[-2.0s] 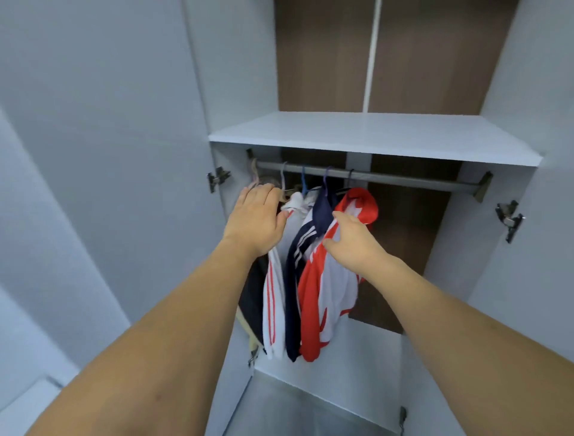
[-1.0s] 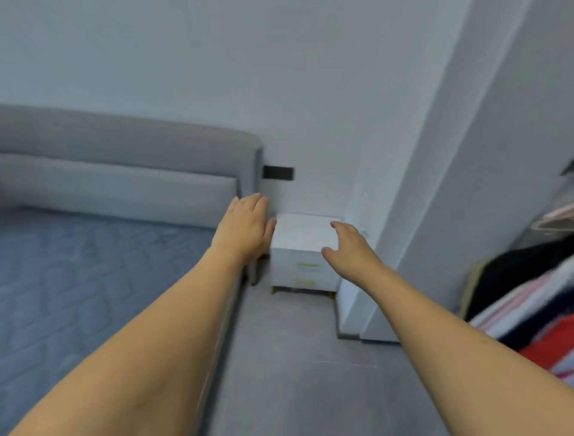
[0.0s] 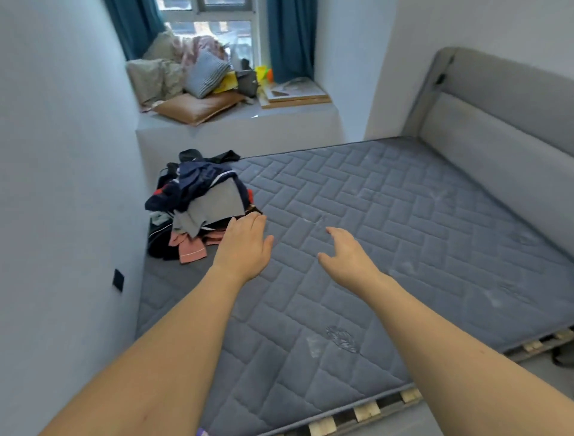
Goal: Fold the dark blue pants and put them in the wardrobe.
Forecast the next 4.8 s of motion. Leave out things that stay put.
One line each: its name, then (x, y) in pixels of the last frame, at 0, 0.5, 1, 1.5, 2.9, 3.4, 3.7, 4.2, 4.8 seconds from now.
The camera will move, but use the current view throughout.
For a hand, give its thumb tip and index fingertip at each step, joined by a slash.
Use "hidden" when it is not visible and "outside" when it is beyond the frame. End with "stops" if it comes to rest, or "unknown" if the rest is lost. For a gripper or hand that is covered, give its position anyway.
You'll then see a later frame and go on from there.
dark blue pants with white stripes: (193, 180) (193, 180) (193, 180) (208, 193) (249, 303) (261, 311) (290, 291) (413, 269) (419, 279)
left hand: (269, 236)/(263, 218) (200, 214)/(193, 204) (193, 192)/(187, 180) (210, 218)/(206, 212) unknown
right hand: (320, 250)/(328, 225) (238, 200)/(236, 187) (210, 180)/(207, 165) (219, 207)/(221, 202) (268, 311)/(268, 314) (280, 281)/(281, 282) (325, 263)/(324, 263) (464, 268)/(461, 273) (400, 289)/(405, 290)

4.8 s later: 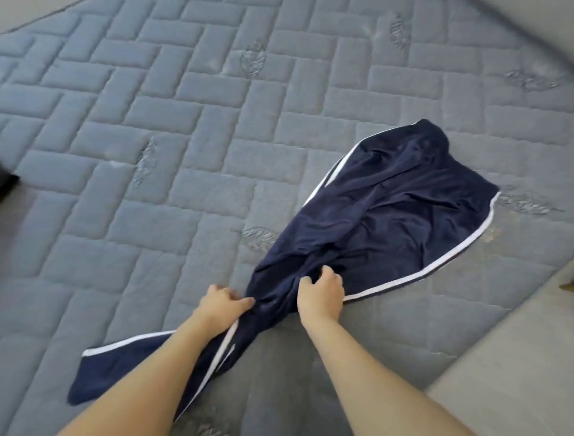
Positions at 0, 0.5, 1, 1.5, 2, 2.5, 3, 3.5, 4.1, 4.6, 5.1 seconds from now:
dark blue pants with white stripes: (345, 238) (309, 248) (278, 241) (259, 242) (219, 248) (245, 247) (236, 262) (268, 260) (264, 269) (227, 292) (251, 288)
left hand: (251, 300)/(237, 306) (218, 356)/(202, 342) (110, 295)/(104, 304) (87, 293)/(86, 296) (4, 265)/(2, 246) (136, 406)/(137, 362) (94, 409)/(83, 422) (167, 351)/(166, 346) (134, 385)/(130, 385) (41, 403)/(52, 400) (127, 376)/(138, 351)
right hand: (309, 278)/(322, 268) (260, 261)/(286, 261) (244, 248)/(237, 229) (202, 261)/(209, 264) (179, 290)/(180, 282) (199, 350)/(193, 330) (202, 336)/(208, 324) (283, 326)/(303, 324) (231, 368)/(239, 363) outside (261, 369)/(277, 375)

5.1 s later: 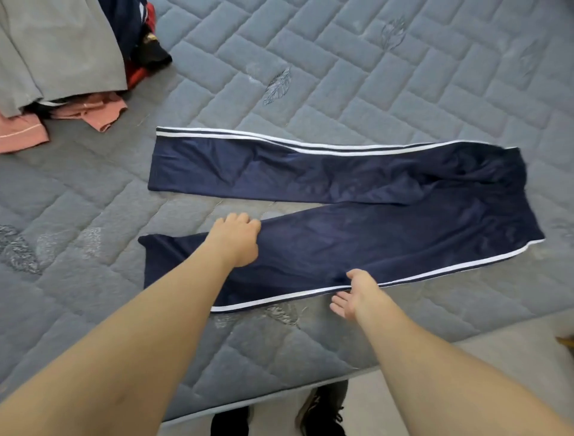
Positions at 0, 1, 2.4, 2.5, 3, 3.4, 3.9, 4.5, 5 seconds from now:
dark blue pants with white stripes: (359, 211) (432, 217) (378, 186) (358, 189) (289, 178) (302, 173) (277, 175) (307, 180) (351, 178)
left hand: (248, 237)/(253, 226) (470, 284)/(469, 292) (265, 231)/(262, 219) (245, 241)/(242, 235) (143, 143)/(147, 143) (161, 156)/(151, 157) (163, 151)/(154, 148) (119, 146)/(121, 154) (279, 94)/(282, 97)
right hand: (342, 275)/(342, 288) (557, 253)/(554, 256) (329, 196)/(317, 173) (303, 206)/(286, 181) (284, 142)/(283, 137) (261, 155)/(268, 136) (276, 130)/(281, 129) (256, 170)/(267, 149) (372, 171)/(389, 149)

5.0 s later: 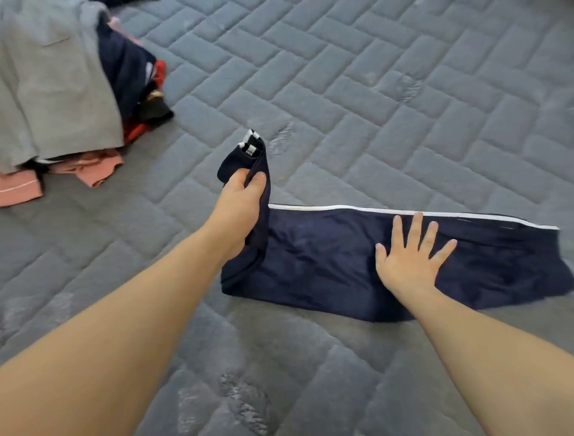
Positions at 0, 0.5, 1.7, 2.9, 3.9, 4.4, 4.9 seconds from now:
dark blue pants with white stripes: (350, 261) (464, 263) (448, 261) (442, 266) (444, 271) (483, 265) (516, 269)
left hand: (260, 169)/(266, 170) (505, 189)/(514, 199) (348, 215)/(343, 215) (345, 209)/(337, 214) (340, 237)/(358, 229) (386, 220)/(387, 222) (532, 211)/(535, 201)
right hand: (380, 244)/(401, 219) (519, 268)/(515, 253) (341, 290)/(338, 294) (344, 320)/(340, 321) (319, 302)/(338, 296) (411, 313)/(410, 307) (508, 314)/(493, 301)

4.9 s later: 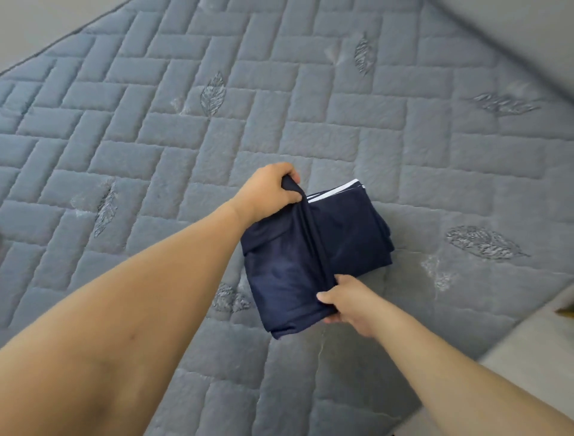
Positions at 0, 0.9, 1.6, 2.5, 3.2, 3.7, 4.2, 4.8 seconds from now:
dark blue pants with white stripes: (309, 252) (351, 243) (348, 244) (342, 235) (342, 236) (333, 243) (341, 294) hidden
left hand: (298, 197)/(297, 186) (361, 181)/(359, 176) (362, 178)/(355, 173) (319, 215)/(295, 216) (313, 211)/(291, 215) (336, 195)/(334, 154) (331, 233)/(342, 226) unknown
right hand: (317, 296)/(313, 283) (412, 263)/(410, 255) (415, 261)/(403, 249) (328, 283)/(329, 263) (360, 327)/(354, 330) (366, 229)/(396, 211) (366, 265)/(370, 256) unknown

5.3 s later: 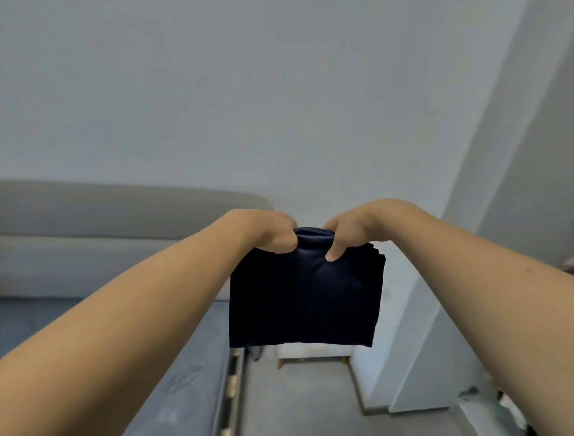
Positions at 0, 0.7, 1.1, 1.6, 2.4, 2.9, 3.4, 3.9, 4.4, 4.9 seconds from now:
dark blue pants with white stripes: (305, 292) outside outside outside outside outside outside outside outside outside
left hand: (285, 240)/(288, 244) outside outside outside outside outside outside outside outside outside
right hand: (332, 260)/(322, 253) outside outside outside outside outside outside outside outside outside

